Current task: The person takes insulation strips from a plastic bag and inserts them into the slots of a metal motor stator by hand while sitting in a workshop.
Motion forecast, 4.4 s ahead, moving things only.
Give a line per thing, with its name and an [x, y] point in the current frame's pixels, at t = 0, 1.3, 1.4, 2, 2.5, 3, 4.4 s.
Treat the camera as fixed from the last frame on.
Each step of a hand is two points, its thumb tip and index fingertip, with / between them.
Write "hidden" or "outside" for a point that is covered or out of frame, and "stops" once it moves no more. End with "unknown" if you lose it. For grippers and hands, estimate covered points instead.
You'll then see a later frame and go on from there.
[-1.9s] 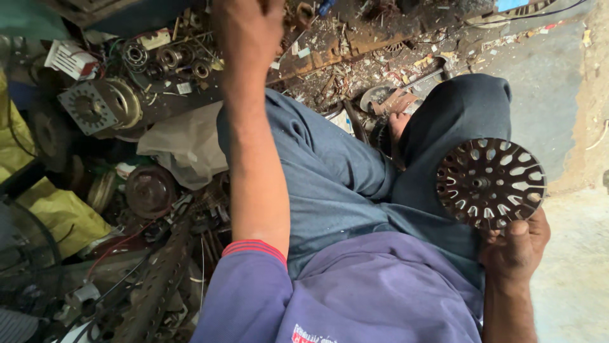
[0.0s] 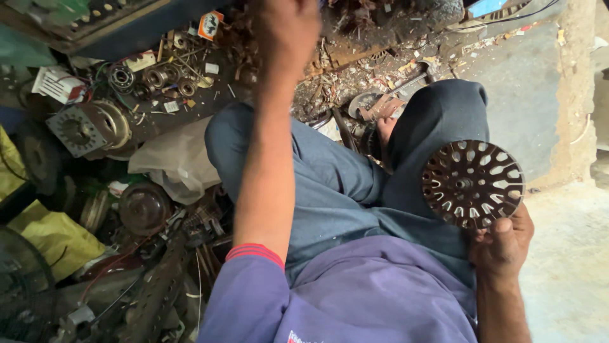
left hand: outside/[285, 1] [211, 35]/[202, 21] [206, 42]/[200, 23] outside outside [310, 2]/outside [235, 46]/[232, 40]
right hand: [507, 223]/[487, 201] [505, 222]/[488, 200] [505, 223]/[488, 199] [502, 224]/[487, 203] [507, 228]/[489, 204] [507, 220]/[489, 200] [494, 209]/[498, 180]

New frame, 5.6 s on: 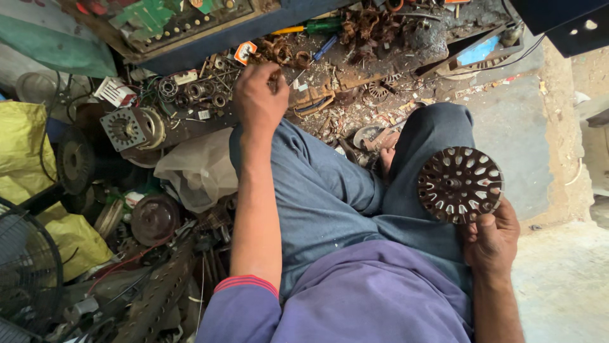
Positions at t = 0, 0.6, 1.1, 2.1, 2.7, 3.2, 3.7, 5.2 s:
scrap copper coil: [275, 80] [299, 69] hidden hidden hidden hidden hidden hidden
scrap copper coil: hidden hidden hidden [303, 55] [303, 33] hidden hidden hidden
left hand: [280, 79]/[277, 68] [296, 79]/[293, 62] [375, 23]/outside [290, 58]/[298, 48] [299, 43]/[301, 37] unknown
right hand: [483, 210]/[488, 189] [485, 209]/[486, 192] [488, 216]/[492, 195] [492, 211]/[488, 200] [488, 218]/[489, 196] [489, 220]/[490, 195] [492, 220]/[492, 196] [494, 219]/[491, 198]

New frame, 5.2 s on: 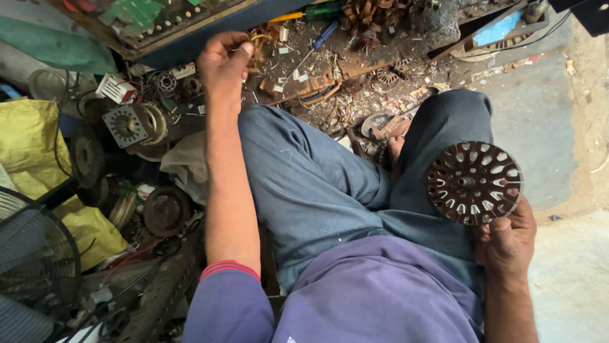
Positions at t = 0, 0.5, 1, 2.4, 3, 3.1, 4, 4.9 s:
scrap copper coil: [255, 48] [259, 55] [275, 53] hidden hidden hidden hidden hidden
left hand: [248, 47]/[243, 40] [246, 45]/[243, 40] [268, 51]/[264, 42] [385, 33]/outside [248, 49]/[243, 40] [256, 63]/[256, 57] [312, 47]/[312, 35] [331, 20]/outside

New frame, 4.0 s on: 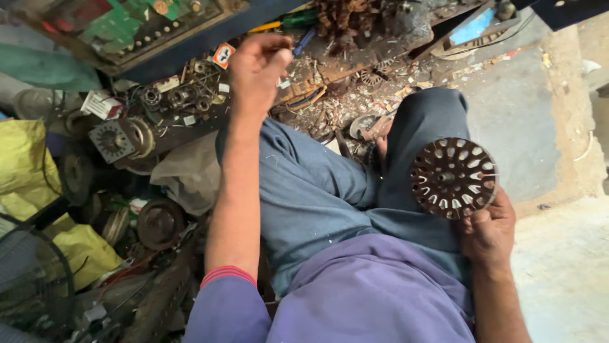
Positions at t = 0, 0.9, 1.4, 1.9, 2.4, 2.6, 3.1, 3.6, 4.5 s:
round slotted metal motor stator: [454, 177] [460, 181] [453, 179] [452, 182] [453, 184] [453, 183] [454, 182] [459, 184] [463, 230]
scrap copper coil: hidden hidden hidden hidden [209, 91] [219, 87] [295, 43] [342, 17] hidden
left hand: [291, 56]/[289, 44] [309, 28]/outside [233, 75]/[233, 69] [241, 103]/[247, 99] [212, 92]/[207, 84] [226, 94]/[224, 83] [310, 40]/[304, 35] [333, 19]/[332, 16] [394, 225]/[398, 218]
right hand: [478, 208]/[478, 183] [479, 211]/[479, 184] [480, 207]/[482, 185] [480, 208]/[480, 186] [481, 210]/[481, 186] [481, 207]/[483, 185] [481, 214]/[482, 184] [480, 214]/[479, 188] [503, 224]/[501, 194]

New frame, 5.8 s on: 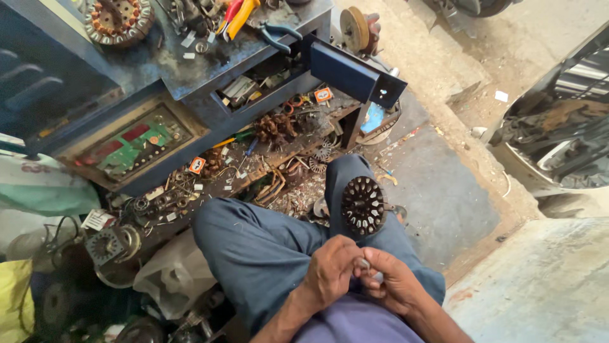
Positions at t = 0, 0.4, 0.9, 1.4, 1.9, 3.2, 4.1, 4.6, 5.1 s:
round slotted metal motor stator: [364, 206] [364, 206] [364, 206] [364, 206] [364, 206] [353, 192] [351, 195] [346, 199] [352, 191]
small white insulation strip: [364, 264] [361, 248] [357, 253] [367, 258] [362, 240] hidden hidden hidden hidden
left hand: [354, 257]/[360, 253] [356, 252]/[353, 250] [351, 253]/[351, 250] [352, 272]/[364, 260] [355, 245]/[359, 235] [355, 197]/[356, 186] [355, 210]/[361, 194] [332, 201]/[329, 179] [210, 163]/[203, 145]
right hand: [372, 251]/[361, 261] [364, 255]/[362, 246] [363, 259]/[363, 252] [374, 258]/[377, 258] [369, 245]/[369, 242] [368, 209]/[367, 197] [370, 211]/[375, 197] [385, 208]/[385, 195] [379, 217]/[381, 210]

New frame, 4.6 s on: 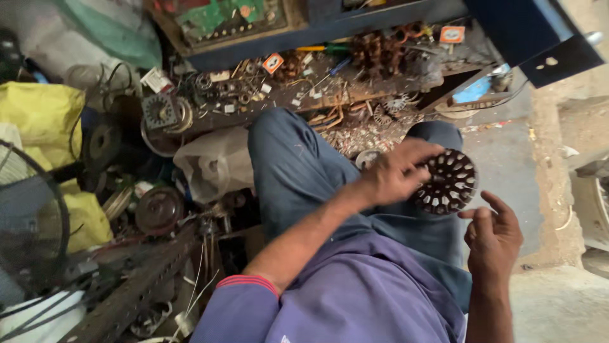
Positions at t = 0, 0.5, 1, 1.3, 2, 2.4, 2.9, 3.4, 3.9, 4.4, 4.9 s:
round slotted metal motor stator: [444, 181] [453, 174] [456, 171] [456, 169] [458, 167] [460, 169] [461, 170] [461, 171] [461, 172] [462, 174] [463, 177]
left hand: [424, 175]/[436, 149] [297, 67]/[300, 42] [268, 64]/[269, 49] [268, 72]/[268, 52] [272, 78]/[273, 51] [269, 70]/[273, 51] [274, 81]/[274, 74] [292, 87]/[299, 68] [281, 71]/[283, 59] [286, 70]/[290, 63] [293, 64]/[309, 54]
right hand: [477, 209]/[482, 193] [461, 213]/[465, 205] [463, 210]/[464, 210] [464, 209]/[465, 208] [468, 205]/[466, 208] [469, 207]/[468, 208] [469, 207]/[468, 209] [467, 206]/[468, 208] [468, 208]/[468, 209] stops

